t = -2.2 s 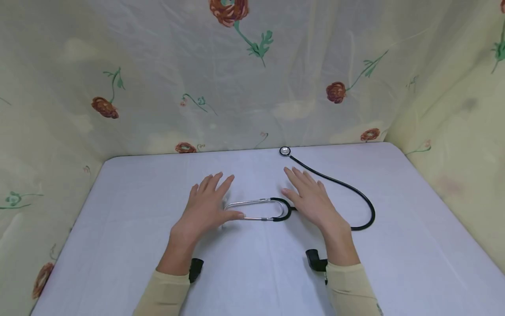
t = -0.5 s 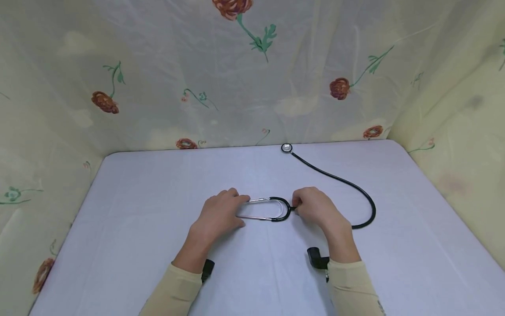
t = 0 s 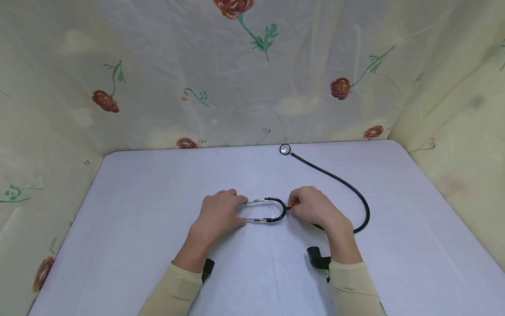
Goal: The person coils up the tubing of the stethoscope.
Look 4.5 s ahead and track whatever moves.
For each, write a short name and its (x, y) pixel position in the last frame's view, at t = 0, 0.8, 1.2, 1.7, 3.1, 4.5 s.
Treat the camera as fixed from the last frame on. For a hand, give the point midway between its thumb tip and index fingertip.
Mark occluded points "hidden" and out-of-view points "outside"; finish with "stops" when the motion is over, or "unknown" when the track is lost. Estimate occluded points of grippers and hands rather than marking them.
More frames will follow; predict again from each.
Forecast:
black and silver stethoscope: (285, 209) (287, 205) (284, 199) (269, 187) (285, 208) (294, 213)
left hand: (255, 209) (260, 211) (259, 206) (247, 198) (263, 215) (273, 218)
right hand: (299, 206) (302, 201) (301, 197) (304, 192) (288, 187) (284, 194)

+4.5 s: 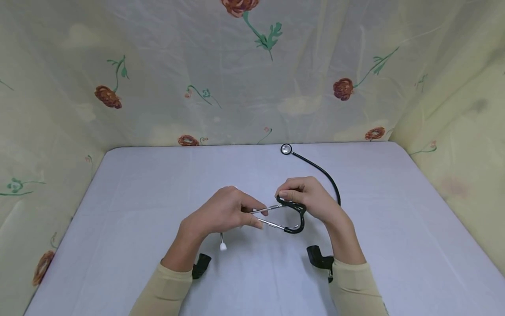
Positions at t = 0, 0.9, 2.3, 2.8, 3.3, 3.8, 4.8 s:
black and silver stethoscope: (295, 212) (276, 179) (262, 181) (280, 203) (290, 218) (292, 219) (278, 184)
left hand: (274, 217) (264, 192) (253, 194) (266, 213) (272, 225) (274, 225) (266, 199)
right hand: (285, 193) (281, 195) (290, 191) (297, 188) (294, 194) (288, 196) (284, 195)

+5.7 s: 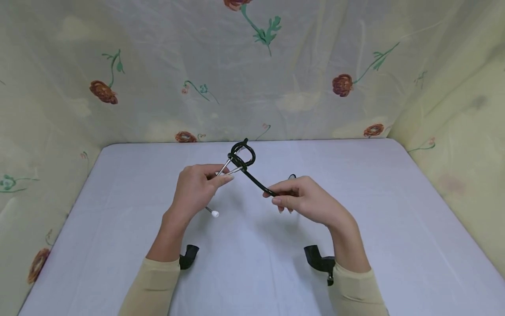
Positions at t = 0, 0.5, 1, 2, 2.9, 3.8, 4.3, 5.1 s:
black and silver stethoscope: (242, 155) (246, 166) (265, 187) (290, 215) (268, 188) (244, 169) (236, 166) (252, 188)
left hand: (243, 173) (245, 180) (258, 196) (280, 216) (262, 197) (241, 181) (237, 182) (249, 196)
right hand: (277, 194) (278, 196) (289, 181) (290, 182) (282, 192) (273, 197) (274, 202) (275, 203)

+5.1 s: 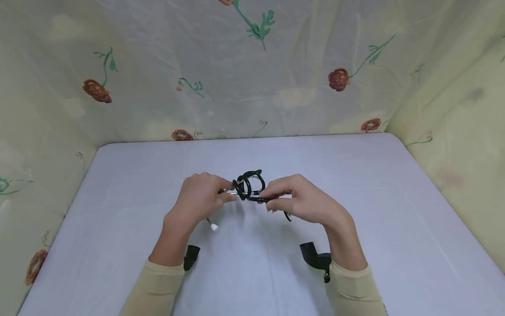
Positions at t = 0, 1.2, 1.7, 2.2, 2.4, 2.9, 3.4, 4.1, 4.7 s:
black and silver stethoscope: (249, 185) (286, 217) (277, 204) (263, 179) (261, 177) (258, 172) (251, 165) (252, 162) (257, 164)
left hand: (245, 193) (276, 221) (271, 207) (261, 190) (259, 188) (257, 184) (251, 180) (253, 173) (253, 176)
right hand: (271, 200) (286, 186) (281, 192) (278, 187) (277, 187) (275, 190) (272, 189) (274, 187) (278, 183)

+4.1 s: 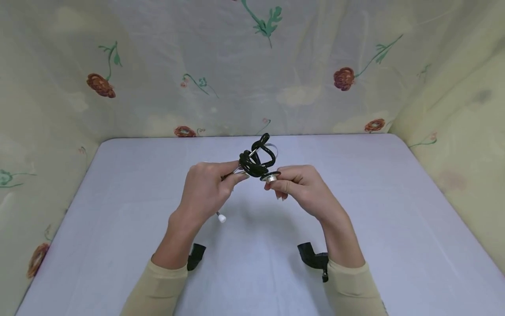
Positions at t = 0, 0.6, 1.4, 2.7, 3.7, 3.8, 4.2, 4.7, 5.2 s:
black and silver stethoscope: (256, 160) (261, 162) (264, 158) (269, 162) (271, 165) (271, 166) (270, 162) (267, 157) (266, 155)
right hand: (278, 185) (283, 181) (286, 175) (289, 175) (289, 175) (289, 178) (287, 170) (286, 169) (285, 165)

